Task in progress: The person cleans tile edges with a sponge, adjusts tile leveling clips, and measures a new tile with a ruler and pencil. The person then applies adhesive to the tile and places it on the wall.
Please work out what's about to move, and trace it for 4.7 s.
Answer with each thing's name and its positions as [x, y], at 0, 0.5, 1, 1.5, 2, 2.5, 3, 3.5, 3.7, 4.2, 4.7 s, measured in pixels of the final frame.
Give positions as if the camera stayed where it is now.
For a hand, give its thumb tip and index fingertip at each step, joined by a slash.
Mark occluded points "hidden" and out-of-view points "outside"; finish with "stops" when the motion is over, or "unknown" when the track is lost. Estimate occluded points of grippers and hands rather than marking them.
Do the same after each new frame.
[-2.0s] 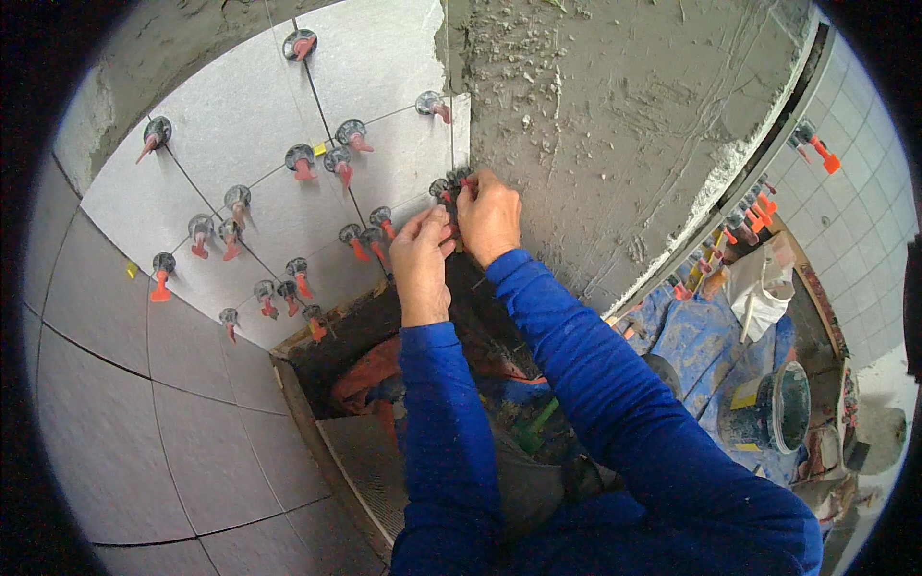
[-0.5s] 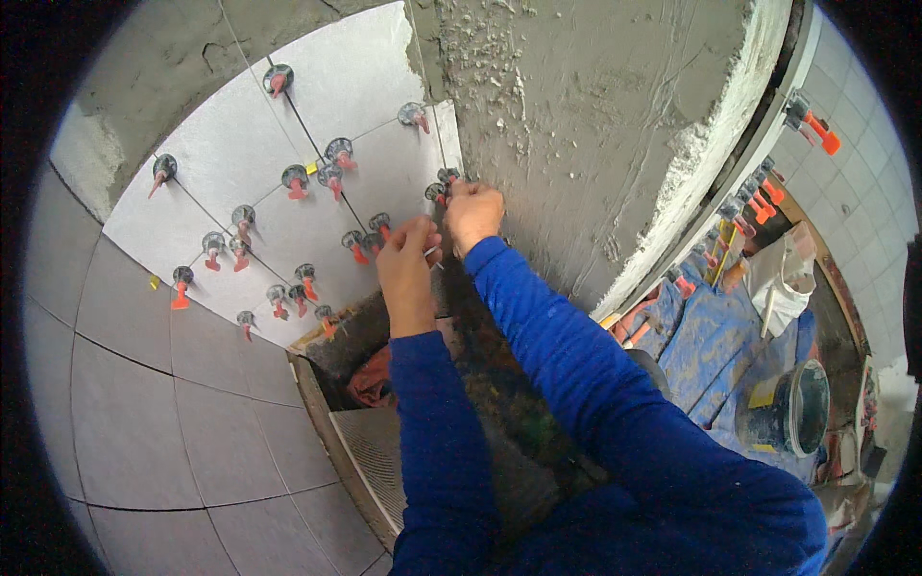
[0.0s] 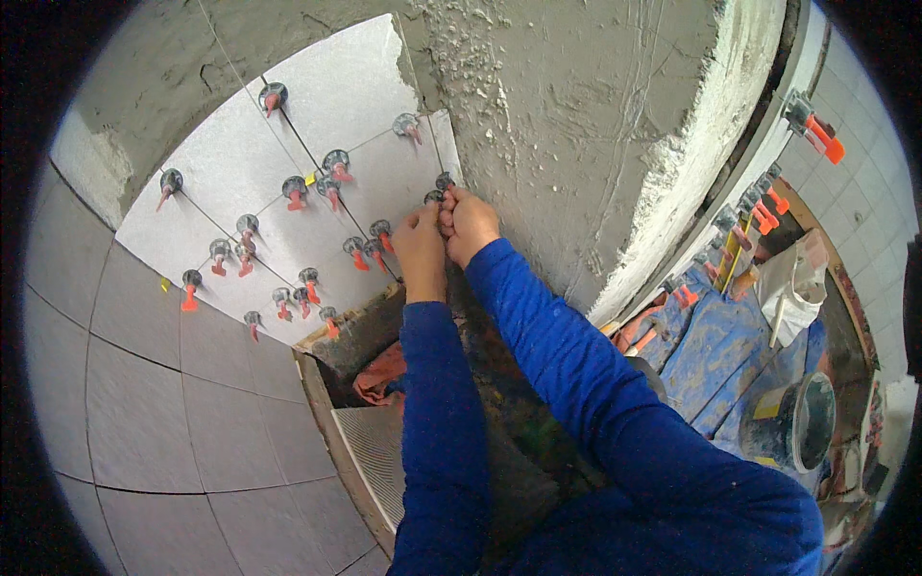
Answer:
black tile leveling clip with red handle: [447, 183] [452, 184] [455, 181] [458, 178] [460, 175] [462, 172] [464, 170] [467, 168] [465, 170] stops
left hand: [431, 201]/[440, 206] [455, 190]/[463, 201] [466, 195]/[470, 201] [470, 184]/[475, 192] [478, 175]/[488, 162] [493, 165]/[506, 157] [472, 168]/[487, 159] [472, 169]/[484, 158] [473, 172]/[489, 164] [460, 179]/[481, 168] [457, 179]/[480, 167]
right hand: [453, 186]/[445, 190] [459, 201]/[444, 205] [444, 167]/[457, 157] [464, 159]/[473, 147] [468, 156]/[477, 143] [465, 167]/[475, 152] [468, 169]/[477, 154] [473, 182]/[482, 162] [472, 181]/[482, 162] [467, 184]/[477, 172] [474, 185]/[482, 175]

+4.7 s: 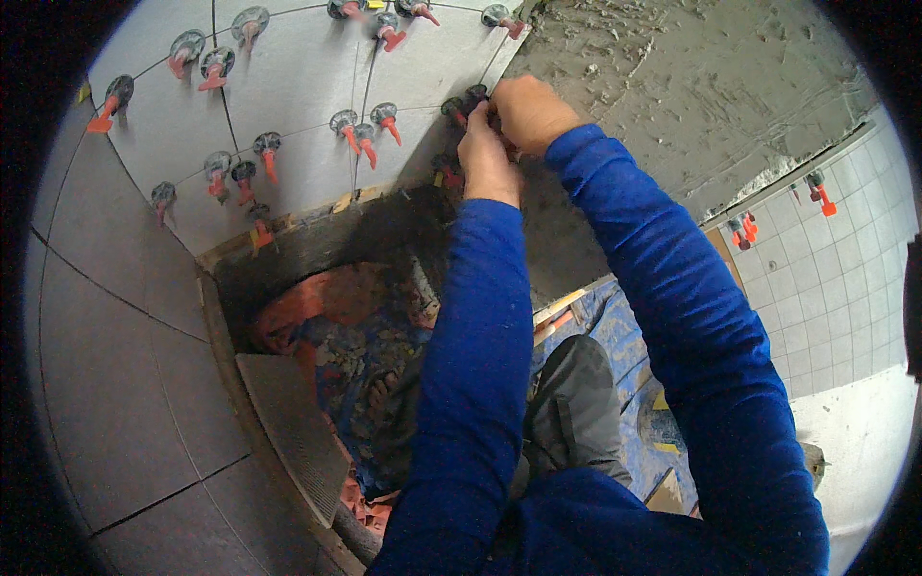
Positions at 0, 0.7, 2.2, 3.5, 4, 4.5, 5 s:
left hand: [476, 100]/[497, 100] [481, 96]/[506, 99] [486, 96]/[504, 94] [498, 121]/[506, 111] [512, 112]/[508, 103] [364, 307]/[356, 301] [346, 376]/[333, 366]
right hand: [494, 112]/[501, 107] [473, 97]/[492, 83] [486, 86]/[490, 78] [464, 88]/[466, 90] [495, 89]/[505, 76] [612, 370]/[616, 371] [623, 371]/[624, 357]

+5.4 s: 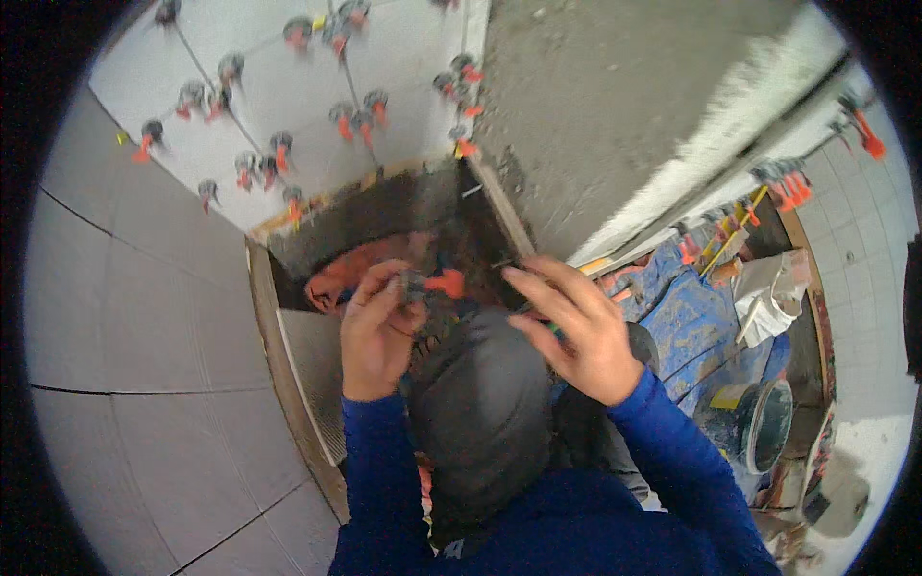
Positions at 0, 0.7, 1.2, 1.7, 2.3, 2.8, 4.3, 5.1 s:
black tile leveling clip with orange handle: [431, 284] [589, 162] [538, 151] [483, 94] [473, 28] [473, 25] [456, 28] [455, 25]
left hand: [388, 287]/[400, 271] [622, 156]/[618, 123] [549, 153]/[547, 99] [457, 95]/[456, 64] [409, 91]/[421, 86] [397, 99]/[411, 91] [456, 40]/[476, 30] [448, 31]/[465, 37]
right hand: [541, 317]/[534, 286] [615, 203]/[603, 203] [578, 166]/[538, 189] [519, 99]/[490, 122] [481, 44]/[481, 41] [480, 40]/[482, 42] [466, 26]/[446, 36] [460, 27]/[438, 41]

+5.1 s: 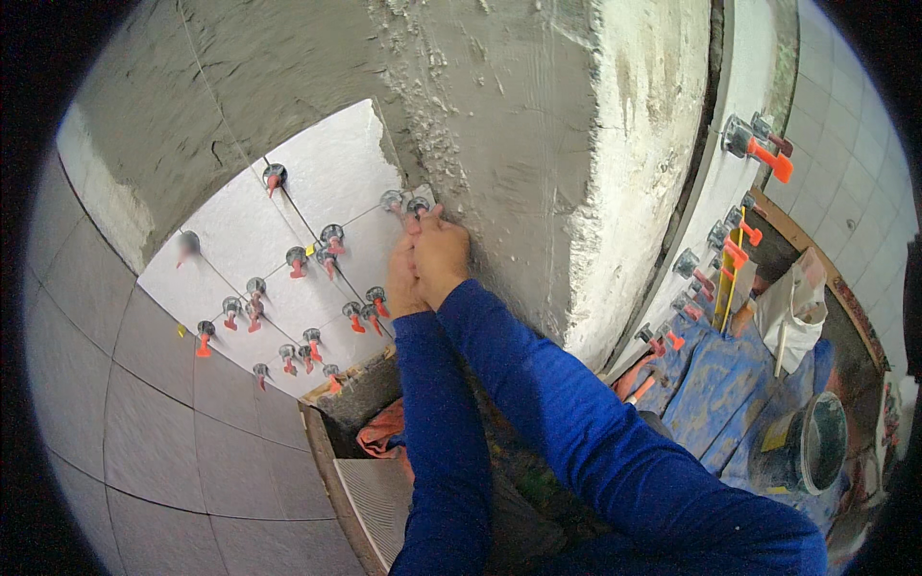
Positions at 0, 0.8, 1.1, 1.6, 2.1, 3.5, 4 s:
right hand: [422, 210]/[410, 228] [425, 208]/[418, 228] [427, 212]/[417, 233] [428, 212]/[419, 228] [431, 208]/[424, 230] [432, 214]/[425, 237] [428, 225]/[430, 211]

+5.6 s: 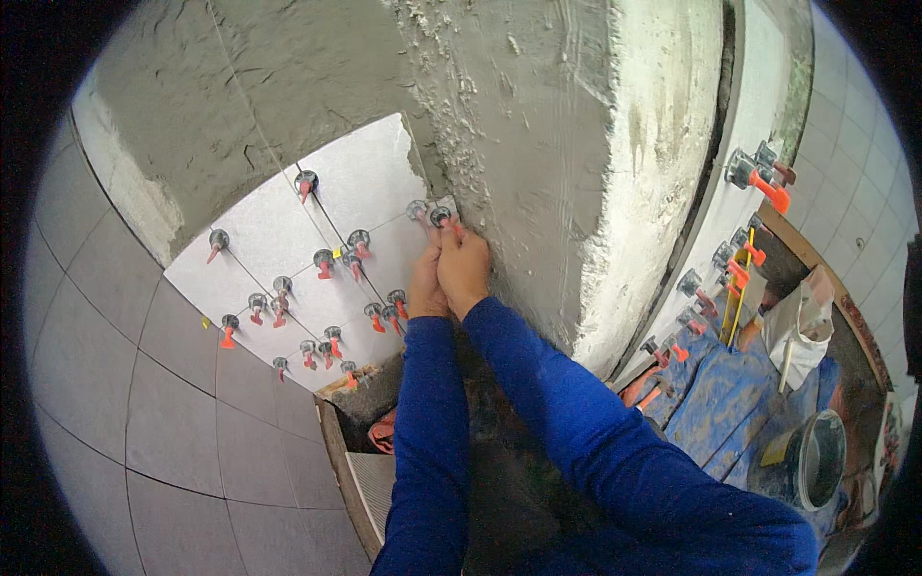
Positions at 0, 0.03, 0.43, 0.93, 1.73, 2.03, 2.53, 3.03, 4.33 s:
left hand: [432, 225]/[456, 216] [432, 224]/[456, 214] [433, 222]/[454, 215] [438, 215]/[453, 213] [439, 207]/[456, 209] [441, 204]/[459, 207] [436, 206]/[455, 211] [433, 208]/[450, 210] [418, 252]/[411, 254]
right hand: [445, 222]/[442, 233] [445, 222]/[442, 233] [447, 221]/[444, 223] [453, 219]/[454, 210] [451, 217]/[450, 220] [454, 217]/[450, 235] [451, 221]/[447, 234] [447, 219]/[449, 215] [549, 474]/[551, 470]

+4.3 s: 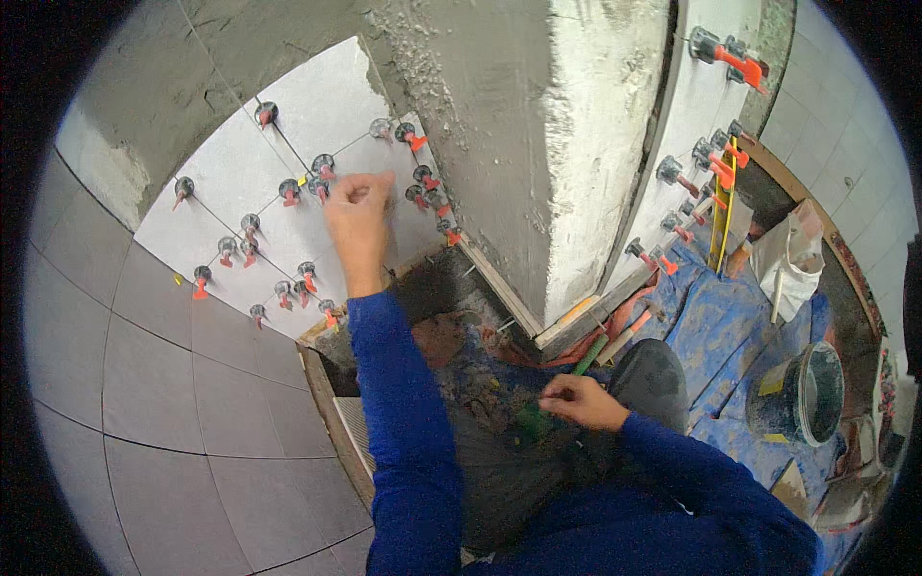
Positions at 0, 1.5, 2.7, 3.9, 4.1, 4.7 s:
left hand: [385, 174]/[377, 178] [398, 98]/[367, 67] [362, 98]/[349, 60] [363, 116]/[372, 107] [363, 122]/[379, 112] [369, 131]/[364, 126]
right hand: [542, 403]/[545, 399] [650, 375]/[635, 372] [635, 378]/[622, 375] stops

